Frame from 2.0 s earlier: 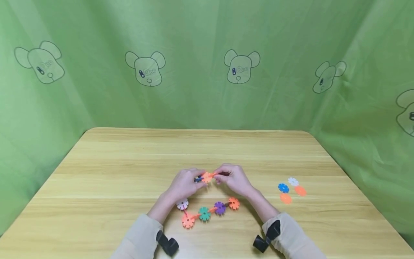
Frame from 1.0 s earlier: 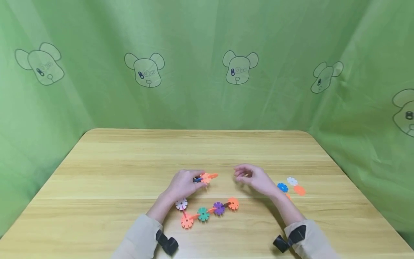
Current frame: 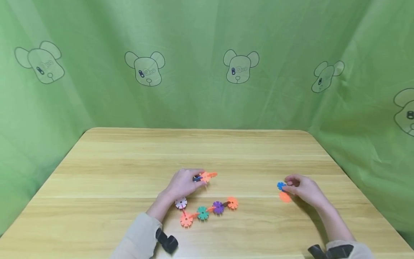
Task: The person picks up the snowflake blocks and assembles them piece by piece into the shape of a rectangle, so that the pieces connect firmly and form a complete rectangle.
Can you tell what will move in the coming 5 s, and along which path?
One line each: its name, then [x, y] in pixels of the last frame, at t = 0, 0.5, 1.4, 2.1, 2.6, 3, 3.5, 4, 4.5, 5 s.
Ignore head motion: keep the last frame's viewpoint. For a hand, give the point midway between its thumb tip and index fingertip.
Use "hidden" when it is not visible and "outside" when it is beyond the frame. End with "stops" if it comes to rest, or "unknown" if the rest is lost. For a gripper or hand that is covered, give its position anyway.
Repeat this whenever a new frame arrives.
blue snowflake block: [281, 186] [281, 185] [237, 170] [221, 169] [220, 171] [219, 170] [218, 170] [215, 170] [212, 169] [209, 167]
right hand: [291, 183] [289, 184] [246, 169] [231, 167] [229, 168] [229, 168] [227, 168] [225, 169] [233, 168] [268, 176]

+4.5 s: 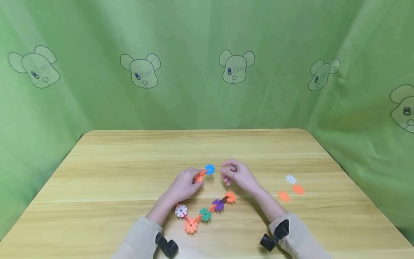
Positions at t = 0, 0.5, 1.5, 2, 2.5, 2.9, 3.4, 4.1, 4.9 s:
multicolored snowflake block assembly: [206, 214] [205, 213] [206, 209] [208, 208] [212, 209] [216, 208] stops
blue snowflake block: [210, 170] [207, 168] [201, 163] [200, 163] [198, 163] [198, 165] stops
orange snowflake block: [284, 196] [284, 196] [283, 196] [270, 192] [241, 179] [221, 168] [206, 168] stops
left hand: [214, 176] [212, 175] [207, 167] stops
right hand: [231, 168] [266, 175] [291, 196] [280, 189] [251, 176] [232, 167] [218, 169] stops

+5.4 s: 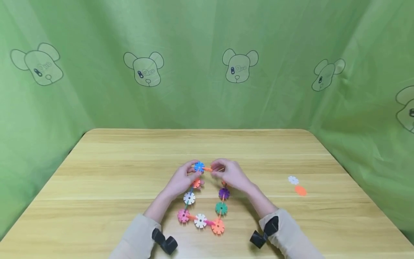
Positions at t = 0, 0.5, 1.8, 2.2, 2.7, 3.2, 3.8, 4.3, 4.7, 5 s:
white snowflake block: [293, 180] [293, 180] [294, 180] [291, 178] [264, 169] [231, 163] [214, 169] [212, 170] [210, 170] [209, 170]
right hand: [221, 169] [254, 161] [300, 179] [298, 177] [275, 167] [241, 162] [224, 168] [223, 168] stops

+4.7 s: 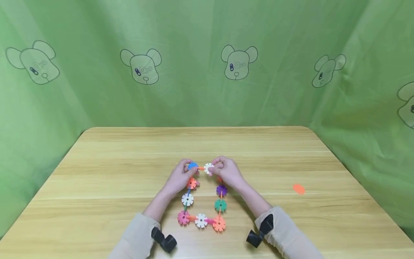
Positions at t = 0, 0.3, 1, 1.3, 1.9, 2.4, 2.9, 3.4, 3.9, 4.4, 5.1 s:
blue snowflake block: [193, 167] [191, 167] [191, 167] [191, 168] [188, 172] stops
orange snowflake block: [299, 189] [299, 189] [299, 189] [299, 189] [299, 189] [299, 189] [299, 189] [299, 189] [299, 188] [281, 182] [240, 168]
right hand: [220, 167] [219, 167] [217, 166] [217, 167] [219, 164] [250, 155] [296, 163] [306, 183] [306, 188] [290, 178] [249, 166]

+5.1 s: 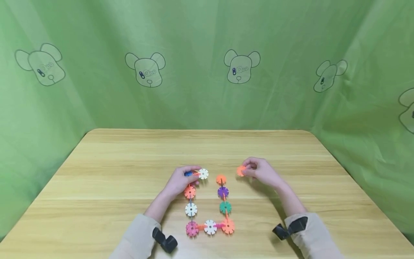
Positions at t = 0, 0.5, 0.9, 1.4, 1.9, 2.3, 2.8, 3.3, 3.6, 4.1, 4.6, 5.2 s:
orange snowflake block: [241, 170] [221, 169] [215, 171] [214, 172] [212, 172] [212, 173] stops
right hand: [251, 169] [231, 169] [226, 171] [224, 172] [223, 173] [222, 174] [221, 175] [230, 174] [228, 176] [230, 171] stops

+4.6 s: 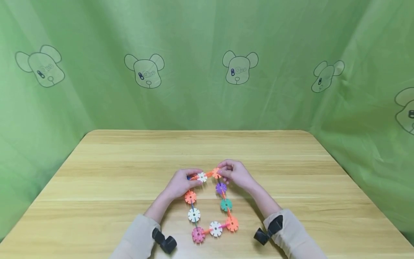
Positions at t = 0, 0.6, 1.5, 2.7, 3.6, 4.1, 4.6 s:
multicolored snowflake block assembly: [226, 205] [226, 207] [227, 206] [219, 173] [216, 165] [215, 159] [212, 158]
blue snowflake block: [189, 178] [190, 178] [189, 178] hidden [180, 181] stops
orange snowflake block: [195, 178] [195, 178] [194, 178] hidden hidden [185, 175] [184, 175]
white snowflake block: [202, 177] [202, 177] [202, 178] [187, 165] stops
orange snowflake block: [210, 174] [210, 175] [209, 175] [192, 160] [188, 160] stops
left hand: [213, 176] [213, 177] [214, 176] [198, 164] stops
right hand: [228, 170] [228, 171] [227, 171] [233, 176] [237, 167] [238, 160] [235, 157]

